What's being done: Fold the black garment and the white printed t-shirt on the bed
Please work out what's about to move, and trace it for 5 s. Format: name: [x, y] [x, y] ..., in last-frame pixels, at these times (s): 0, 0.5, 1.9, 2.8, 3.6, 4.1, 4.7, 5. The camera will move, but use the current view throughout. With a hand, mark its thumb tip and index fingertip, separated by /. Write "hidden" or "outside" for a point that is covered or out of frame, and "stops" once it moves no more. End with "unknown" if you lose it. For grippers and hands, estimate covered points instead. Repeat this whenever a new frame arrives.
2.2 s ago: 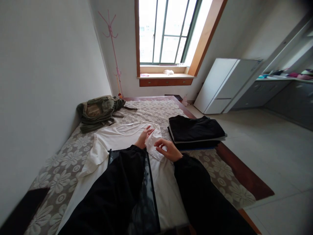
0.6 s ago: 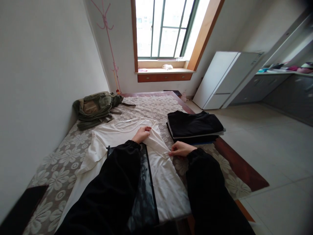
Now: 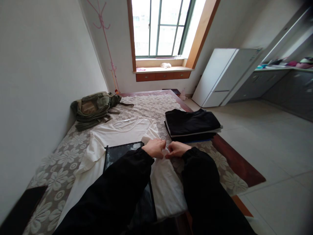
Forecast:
white printed t-shirt: [120, 155] [124, 157] [124, 191] [119, 181] stops
left hand: [164, 158]/[166, 150] [167, 153]/[165, 152] [123, 167]/[128, 156] [113, 154]/[109, 143] [111, 155]/[109, 146] unknown
right hand: [165, 159]/[172, 156] [165, 158]/[171, 155] [98, 153]/[104, 152] [110, 131]/[114, 134] [117, 124]/[119, 128] [110, 141]/[111, 143] [108, 147]/[110, 147] [107, 146]/[110, 146]

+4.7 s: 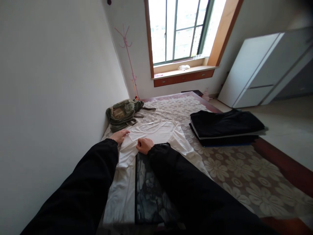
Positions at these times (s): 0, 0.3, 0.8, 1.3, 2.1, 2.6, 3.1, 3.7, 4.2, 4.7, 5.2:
white printed t-shirt: [148, 178] [149, 177] [150, 175] [147, 183] [147, 183] [146, 184] [147, 182] [146, 184] [146, 183] [146, 182] [144, 181]
left hand: [127, 135]/[131, 134] [121, 134]/[124, 135] [121, 134]/[123, 133] [118, 170]/[119, 166] [113, 170]/[116, 169] [116, 163]/[121, 162] [121, 149]/[119, 147] [123, 151]/[121, 154] [119, 149]/[119, 149] [122, 144]/[120, 139] [122, 137]/[123, 134]
right hand: [138, 146]/[139, 146] [137, 145]/[139, 146] [141, 141]/[141, 141] [126, 168]/[127, 161] [124, 168]/[124, 168] [123, 167]/[127, 166] [127, 161]/[131, 163] [127, 158]/[132, 161] [128, 153]/[131, 155] [128, 155]/[127, 145] [128, 155]/[127, 146]

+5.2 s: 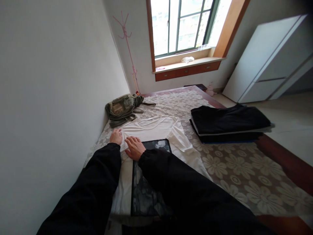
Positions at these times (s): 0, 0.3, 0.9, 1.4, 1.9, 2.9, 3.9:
white printed t-shirt: [142, 176] [142, 176] [143, 177] [156, 172] [156, 172] [156, 173] [158, 173]
left hand: [120, 133]/[122, 130] [121, 134]/[121, 130] [127, 139]/[127, 132] [131, 140]/[129, 132] stops
right hand: [125, 151]/[124, 142] [125, 151]/[128, 141] [127, 150]/[129, 139] [157, 136]/[151, 134] [166, 136]/[165, 136] [169, 131]/[167, 126] [171, 133]/[175, 125]

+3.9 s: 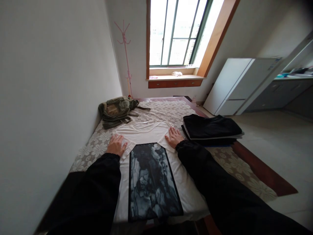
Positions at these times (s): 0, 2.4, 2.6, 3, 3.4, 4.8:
white printed t-shirt: [153, 176] [154, 196] [154, 201] [157, 200] [154, 182] [153, 170]
left hand: [126, 143]/[123, 136] outside outside outside outside/[54, 225] [83, 172]/[81, 172]
right hand: [166, 137]/[169, 129] outside outside outside/[258, 225] [247, 191]/[243, 180] [224, 151]/[217, 152]

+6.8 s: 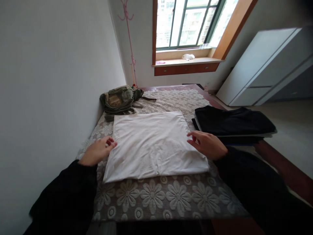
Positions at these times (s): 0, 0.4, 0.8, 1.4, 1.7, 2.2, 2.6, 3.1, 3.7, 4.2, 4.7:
white printed t-shirt: [153, 144] [153, 144] [153, 144] [153, 146] [153, 148] [156, 173] [157, 176] [156, 176] [161, 202] [157, 172] [156, 162]
left hand: [116, 145]/[113, 145] [108, 183]/[106, 180] [105, 185]/[102, 185] [101, 182]/[99, 183] [97, 186]/[93, 192] unknown
right hand: [188, 139]/[188, 137] [215, 176]/[212, 169] [211, 172]/[209, 173] [215, 170]/[215, 174] [217, 173]/[220, 176] [244, 221]/[244, 227] [239, 220]/[240, 222] [244, 230]/[233, 212] outside/[285, 234] [215, 146]/[211, 146] [198, 139]/[196, 139]

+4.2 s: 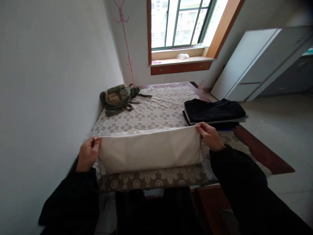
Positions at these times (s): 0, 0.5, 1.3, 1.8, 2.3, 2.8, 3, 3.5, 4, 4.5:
left hand: [100, 139]/[101, 143] [113, 132]/[113, 135] [114, 133]/[111, 131] [115, 136]/[113, 136] [109, 152]/[104, 145] [110, 167]/[104, 162] [111, 167]/[106, 164] [109, 167]/[106, 167] [113, 165]/[110, 165] [106, 168]/[104, 170]
right hand: [196, 127]/[194, 129] [186, 126]/[185, 127] [183, 131]/[186, 133] [186, 131]/[188, 134] [194, 145]/[195, 149] [194, 158]/[196, 157] [195, 157]/[197, 155] [193, 159]/[195, 160] [192, 158]/[195, 160] [200, 157]/[202, 159]

